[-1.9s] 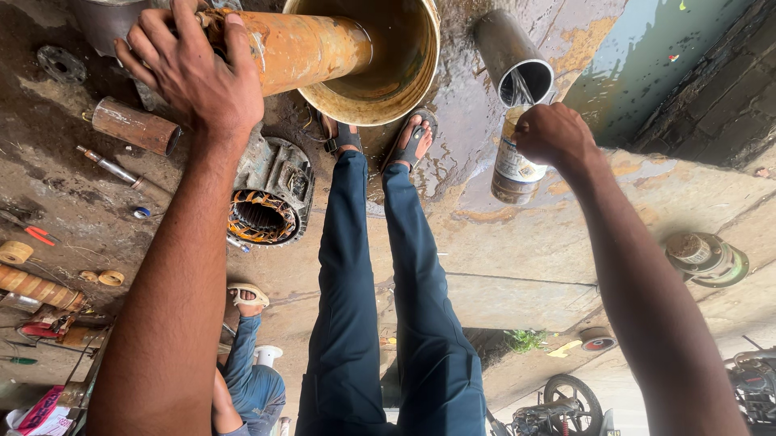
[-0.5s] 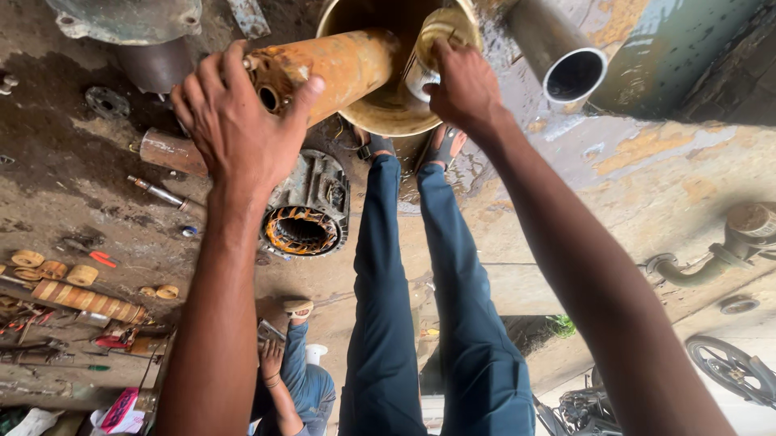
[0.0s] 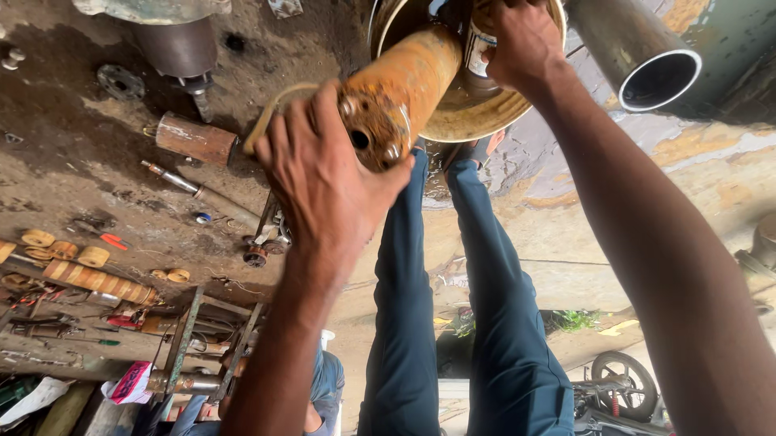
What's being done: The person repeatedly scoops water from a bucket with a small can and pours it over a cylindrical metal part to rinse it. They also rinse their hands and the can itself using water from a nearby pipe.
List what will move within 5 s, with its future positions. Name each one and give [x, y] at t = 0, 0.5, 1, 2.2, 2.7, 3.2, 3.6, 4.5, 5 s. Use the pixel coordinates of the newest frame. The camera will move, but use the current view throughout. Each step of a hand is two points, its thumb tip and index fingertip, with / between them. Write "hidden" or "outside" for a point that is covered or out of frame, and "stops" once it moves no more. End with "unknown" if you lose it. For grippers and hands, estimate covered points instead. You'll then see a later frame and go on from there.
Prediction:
small labeled plastic can: [481, 48] [486, 60] [484, 70] [651, 232] [692, 242] [718, 244] [725, 249] [705, 242] [716, 229]
rusty orange pump cylinder: [398, 94] [397, 108] [403, 113] [391, 104] stops
left hand: [406, 159]/[328, 88] [404, 177]/[330, 109] [405, 176]/[334, 112] [580, 138]/[591, 108] [653, 103]/[633, 113] [645, 84]/[665, 101] [673, 69]/[633, 74] [636, 89]/[652, 102] [605, 173]/[588, 174]
right hand: [490, 60]/[503, 14] [485, 32]/[482, 8] [478, 22]/[484, 11] [632, 272]/[631, 270] [672, 285]/[677, 287] [712, 290]/[709, 297] [716, 292]/[712, 297] [689, 278]/[685, 276] [699, 265]/[696, 259]

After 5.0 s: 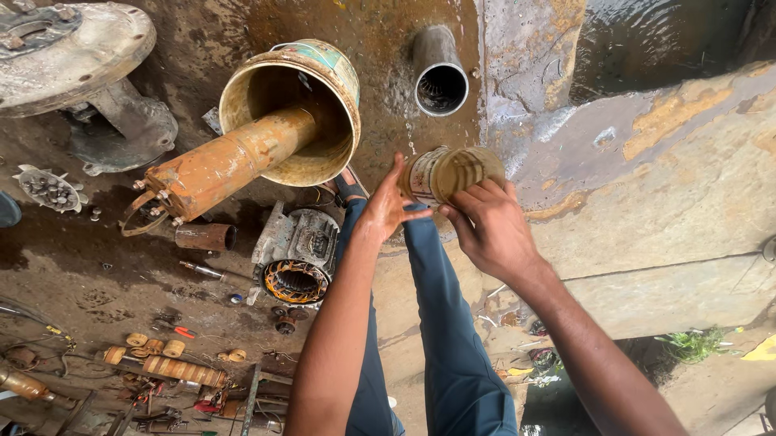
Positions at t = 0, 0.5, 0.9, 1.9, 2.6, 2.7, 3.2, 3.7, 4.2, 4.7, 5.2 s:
small labeled plastic can: [451, 176] [402, 188] [400, 189] [399, 153] [406, 148] [421, 164] [395, 142] [405, 165] [402, 204] [441, 218] [444, 226]
left hand: [394, 158]/[420, 164] [345, 172]/[351, 157] [337, 175]/[344, 155] [324, 155]/[363, 145] [355, 150]/[393, 130] [358, 150]/[391, 132] [343, 144]/[378, 126] [352, 174]/[381, 157] [346, 176]/[387, 173] [398, 178]/[412, 168] [425, 146]/[414, 158]
right hand: [447, 211]/[454, 207] [531, 96]/[492, 108] [470, 88]/[458, 103] [450, 137]/[436, 112] [396, 216]/[411, 188] [407, 203]/[411, 195] [381, 218]/[401, 181] [395, 198]/[402, 176] [403, 209]/[405, 179] [414, 255]/[454, 189] [443, 260]/[462, 194]

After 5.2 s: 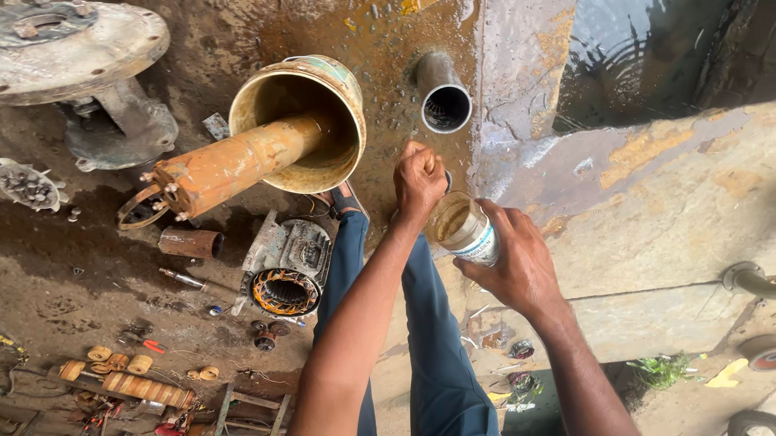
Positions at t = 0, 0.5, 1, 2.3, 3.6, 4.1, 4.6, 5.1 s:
small labeled plastic can: [466, 229] [489, 222] [488, 199] [483, 186] [521, 189] [484, 204] [481, 224] [485, 211]
left hand: [440, 155]/[429, 166] [451, 130]/[452, 124] [460, 169]/[440, 104] [470, 277]/[480, 243] [463, 212]/[428, 142] [433, 160]/[419, 180] [475, 133]/[457, 112] [462, 139]/[458, 110]
right hand: [463, 263]/[485, 197] [480, 253]/[507, 192] [475, 228]/[513, 168] [455, 215]/[497, 185] [490, 206]/[552, 160] [470, 232]/[509, 177] [470, 259]/[509, 197] [470, 241]/[508, 184]

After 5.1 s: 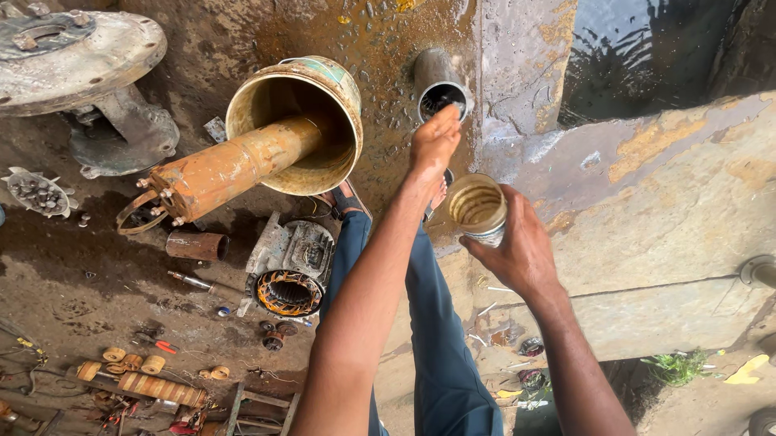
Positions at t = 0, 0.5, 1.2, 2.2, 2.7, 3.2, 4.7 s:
small labeled plastic can: [478, 212] [460, 219] [469, 216] [460, 218] [359, 196] [340, 130] [333, 131]
hollow gray steel cylinder: [439, 85] [439, 85] [439, 85] [439, 85] [439, 85] [439, 89] [447, 209]
left hand: [457, 137]/[453, 107] [425, 107]/[438, 106] [401, 112]/[424, 110] [427, 145]/[432, 153] [358, 198]/[345, 165] [339, 158]/[288, 117] [389, 203]/[393, 202]
right hand: [464, 243]/[501, 184] [453, 254]/[484, 180] [451, 236]/[505, 163] [442, 235]/[484, 175] [372, 217]/[396, 172] [428, 136]/[435, 121] [472, 228]/[481, 227]

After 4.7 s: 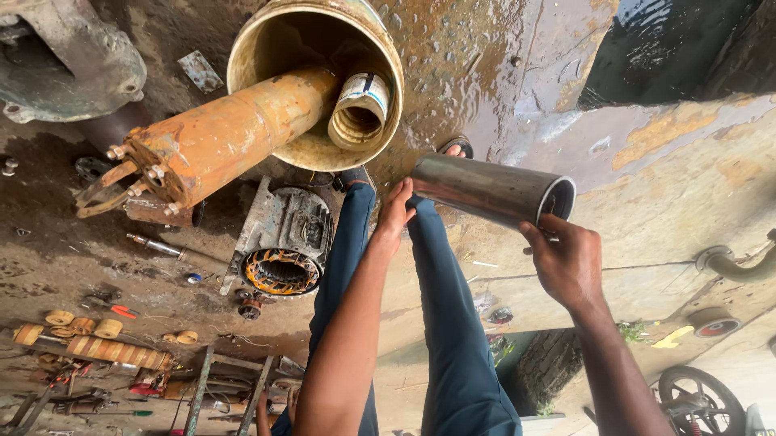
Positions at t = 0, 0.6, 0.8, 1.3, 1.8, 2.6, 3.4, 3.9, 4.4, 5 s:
small labeled plastic can: [360, 111] [360, 111] [360, 111] [360, 111] [360, 111] [341, 62] [367, 56] [368, 68] [371, 50] [348, 49]
hollow gray steel cylinder: [491, 194] [506, 104] [539, 53] [531, 44] [521, 34] [480, 41] [519, 30] stops
left hand: [408, 176]/[408, 173] [508, 76]/[507, 72] [528, 69]/[524, 61] [501, 51]/[516, 35] [487, 114]/[494, 90] [354, 99]/[348, 92] [363, 59]/[358, 49] [358, 43]/[355, 31] [362, 26]/[349, 19] [348, 29]/[330, 24]
right hand: [529, 224]/[534, 221] [536, 149]/[503, 147] [529, 91]/[488, 87] [535, 135]/[517, 132] [508, 155]/[500, 150] [463, 58]/[467, 34] [545, 117]/[511, 97] [458, 137]/[449, 127] [362, 116]/[377, 61] [368, 106]/[371, 38]

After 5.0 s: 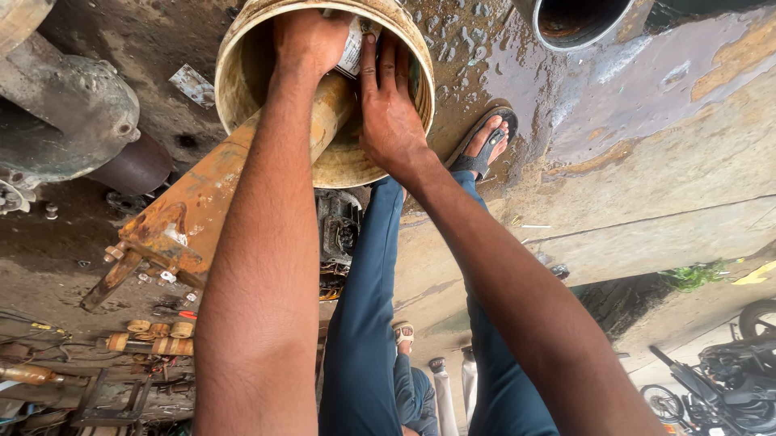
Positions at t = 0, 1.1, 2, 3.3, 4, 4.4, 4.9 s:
small labeled plastic can: [349, 48] [315, 46] [517, 134] [567, 112] [528, 115] [529, 101] [558, 128]
left hand: [346, 18]/[324, 14] [336, 61]/[314, 69] [523, 272]/[509, 241] [470, 261]/[457, 241] [444, 264]/[431, 246] [443, 264]/[431, 246] [464, 249]/[446, 220]
right hand: [383, 117]/[375, 35] [335, 119]/[363, 30] [491, 184]/[567, 116] [525, 155]/[606, 107] [491, 164]/[579, 98] [488, 151]/[578, 87] [500, 163]/[600, 119]

